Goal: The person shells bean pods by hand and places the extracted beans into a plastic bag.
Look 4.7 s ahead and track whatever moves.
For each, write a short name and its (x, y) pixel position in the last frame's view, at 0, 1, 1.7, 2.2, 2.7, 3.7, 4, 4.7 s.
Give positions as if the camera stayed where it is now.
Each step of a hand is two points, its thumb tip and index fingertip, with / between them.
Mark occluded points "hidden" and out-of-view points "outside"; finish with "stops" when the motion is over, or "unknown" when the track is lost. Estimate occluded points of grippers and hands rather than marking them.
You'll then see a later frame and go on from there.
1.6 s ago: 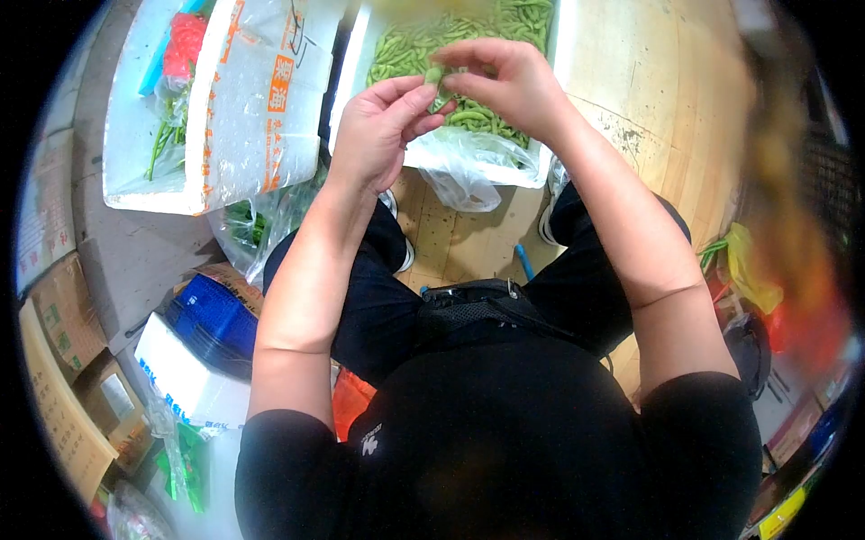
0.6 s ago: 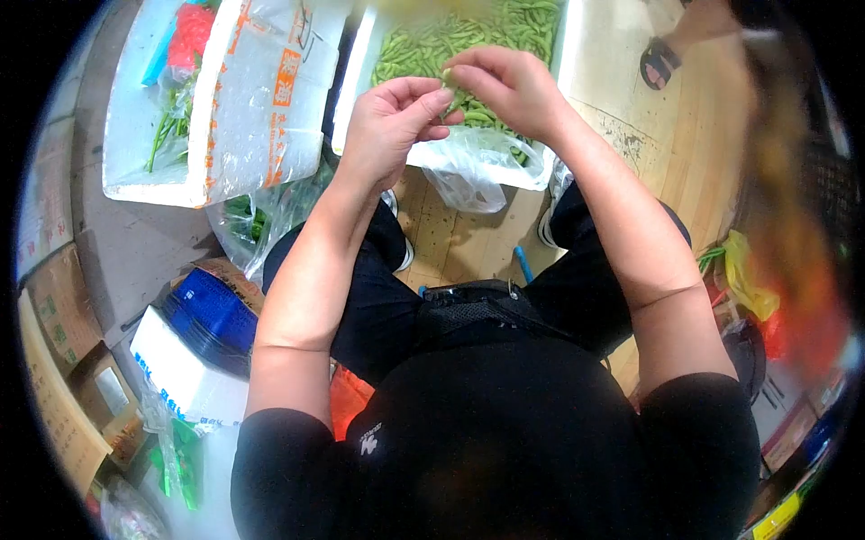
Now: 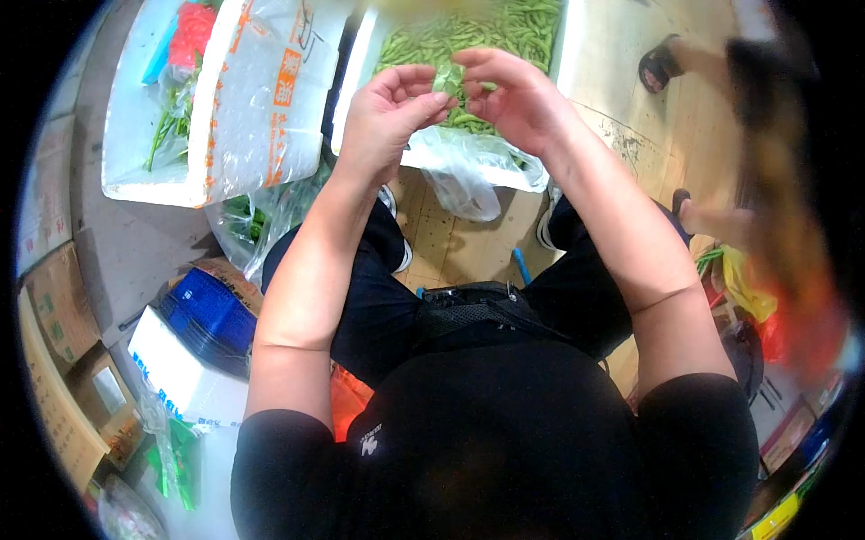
green bean pod: (447, 78) (457, 98) (455, 95) (440, 80) (436, 81) (434, 81) (438, 84) hidden
left hand: (442, 92)/(435, 74) (445, 102)/(446, 92) (440, 98)/(444, 88) (433, 85)/(431, 79) (427, 88)/(427, 84) (424, 82)/(428, 85) (423, 86)/(426, 87) (169, 103)/(172, 85)
right hand: (473, 63)/(462, 60) (457, 72)/(458, 85) (460, 73)/(450, 86) (454, 81)/(447, 64) (446, 89)/(437, 71) (445, 91)/(440, 71) (441, 90)/(444, 73) (504, 41)/(484, 38)

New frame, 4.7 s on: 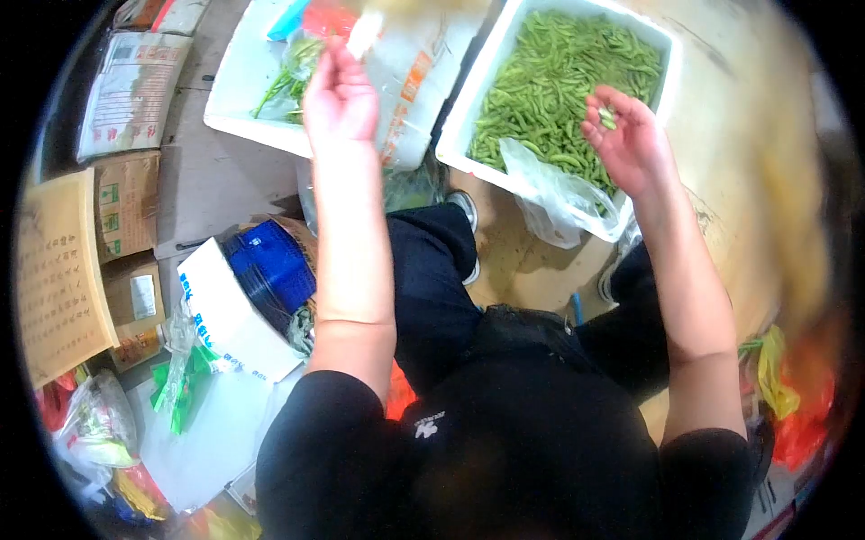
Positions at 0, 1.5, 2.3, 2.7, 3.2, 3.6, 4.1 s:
green bean pod: hidden hidden (526, 205) (474, 157) (463, 146) (455, 140) (524, 196)
clear plastic bag: (554, 193) (554, 193) (554, 193) (543, 195) (534, 167) (537, 167) (537, 212)
left hand: (317, 59)/(324, 44) (531, 146)/(526, 141) (552, 210)/(548, 209) (503, 161)/(504, 162) (490, 156)/(493, 155) (482, 150)/(484, 151) (524, 216)/(525, 199)
right hand: (614, 96)/(598, 90) (695, 95)/(689, 85) (696, 107)/(691, 96) (557, 174)/(544, 174) (519, 163)/(511, 163) (535, 173)/(536, 179) (585, 201)/(581, 201)

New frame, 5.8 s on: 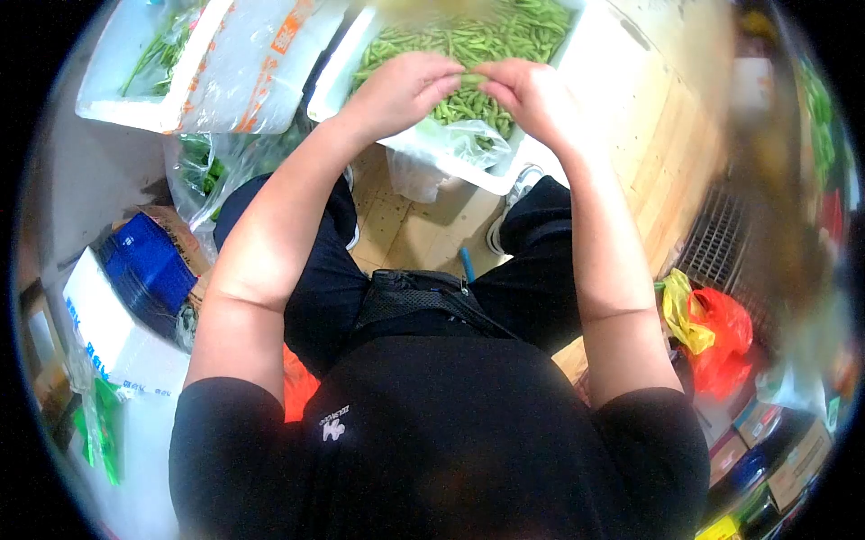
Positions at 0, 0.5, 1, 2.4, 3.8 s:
green bean pod: (470, 78) (463, 86) (455, 112) (446, 68) (457, 67)
left hand: (452, 84)/(463, 70) (451, 95)/(449, 87) (446, 116)/(442, 114) (438, 61)/(446, 85) (455, 79)/(440, 79)
right hand: (486, 87)/(481, 72) (477, 96)/(476, 85) (472, 122)/(469, 123) (458, 76)/(466, 67) (470, 64)/(465, 80)

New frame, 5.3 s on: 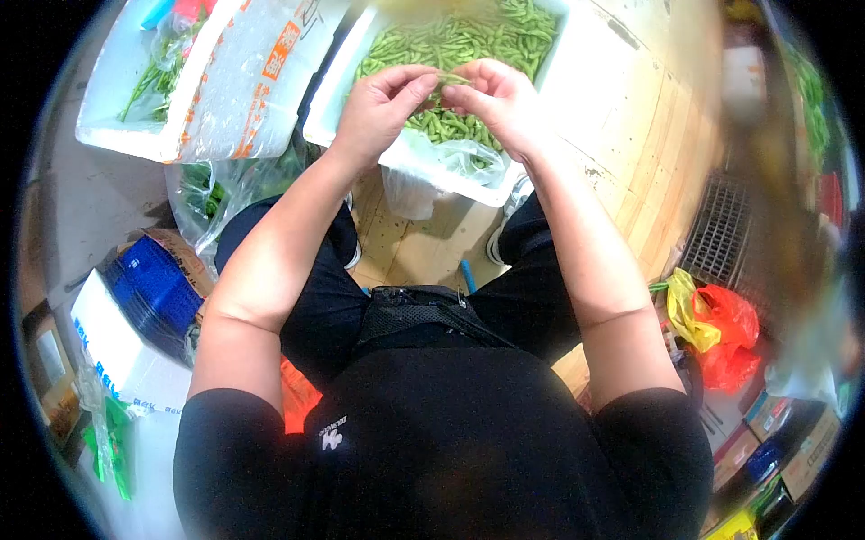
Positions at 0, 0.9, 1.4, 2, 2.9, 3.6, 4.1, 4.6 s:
green bean pod: (447, 77) (421, 105) (425, 103) (422, 109) (436, 85) (428, 98) (424, 108) (436, 91)
left hand: (427, 81)/(439, 76) (412, 79)/(422, 82) (429, 79)/(435, 83) (422, 77)/(434, 82) (433, 89)/(436, 90) (430, 93)/(429, 95) stops
right hand: (446, 90)/(447, 83) (442, 98)/(438, 75) (487, 63)/(480, 51) (446, 86)/(444, 81) (446, 93)/(451, 83) (441, 98)/(434, 84) (438, 103)/(429, 86) (446, 89)/(437, 74)

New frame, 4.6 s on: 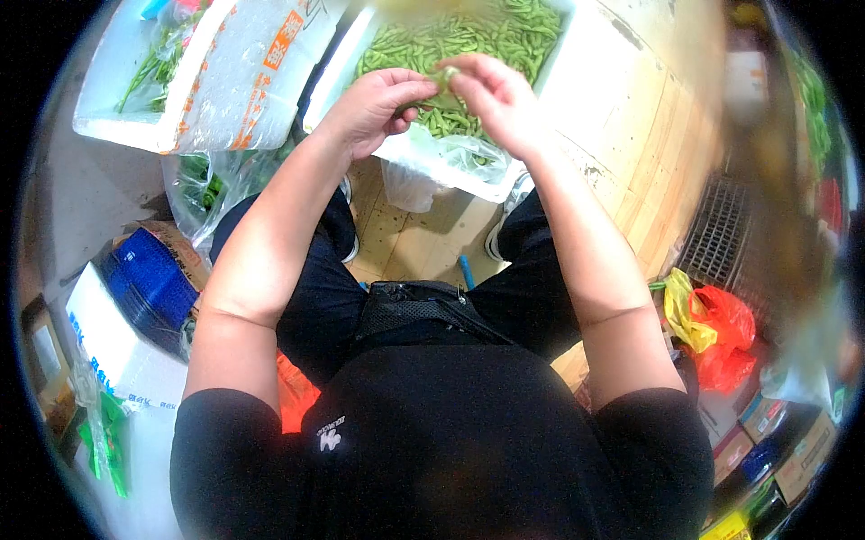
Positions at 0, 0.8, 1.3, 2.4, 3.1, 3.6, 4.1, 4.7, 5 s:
green bean pod: (443, 84) (468, 76) (460, 74) (471, 75) (441, 78) (440, 88) (440, 98) stops
left hand: (432, 86)/(431, 87) (454, 102)/(448, 81) (448, 96)/(446, 87) (437, 80)/(452, 78) (436, 81)/(435, 73) (433, 84)/(438, 78) (433, 90)/(437, 91) stops
right hand: (454, 82)/(444, 67) (475, 77)/(475, 80) (458, 85)/(464, 91) (476, 76)/(492, 82) (460, 83)/(452, 78) (455, 94)/(451, 75) (455, 104)/(450, 84) (456, 85)/(449, 74) (449, 96)/(444, 82)

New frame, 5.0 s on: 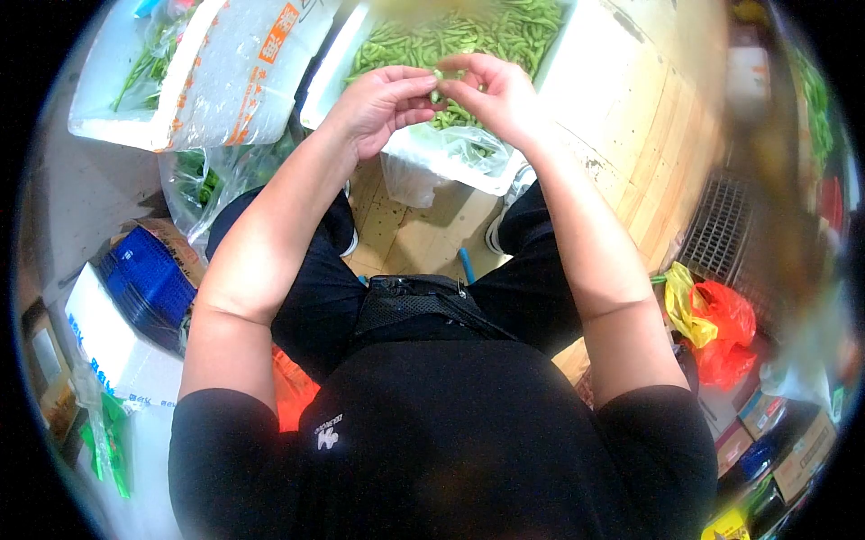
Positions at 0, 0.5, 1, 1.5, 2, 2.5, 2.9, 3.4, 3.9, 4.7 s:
green bean pod: (437, 88) (442, 93) (438, 94) (441, 63) (445, 65) (451, 82) (460, 106) (407, 102) hidden hidden
handful of shelled beans: hidden hidden hidden (482, 66) hidden hidden hidden (522, 130) (529, 113) (589, 117)
left hand: (430, 79)/(434, 78) (437, 85)/(441, 85) (430, 85)/(434, 85) (425, 72)/(427, 69) (432, 85)/(430, 72) (437, 98)/(442, 86) (441, 116)/(441, 99) (411, 118)/(418, 104) (206, 32)/(226, 14) (404, 180)/(400, 182)
right hand: (449, 88)/(443, 73) (454, 92)/(449, 74) (448, 95)/(442, 78) (491, 56)/(479, 55) (450, 94)/(451, 89) (464, 106)/(463, 101) (462, 136)/(451, 120) (540, 114)/(513, 94) (588, 96)/(527, 73) (608, 91)/(597, 81)

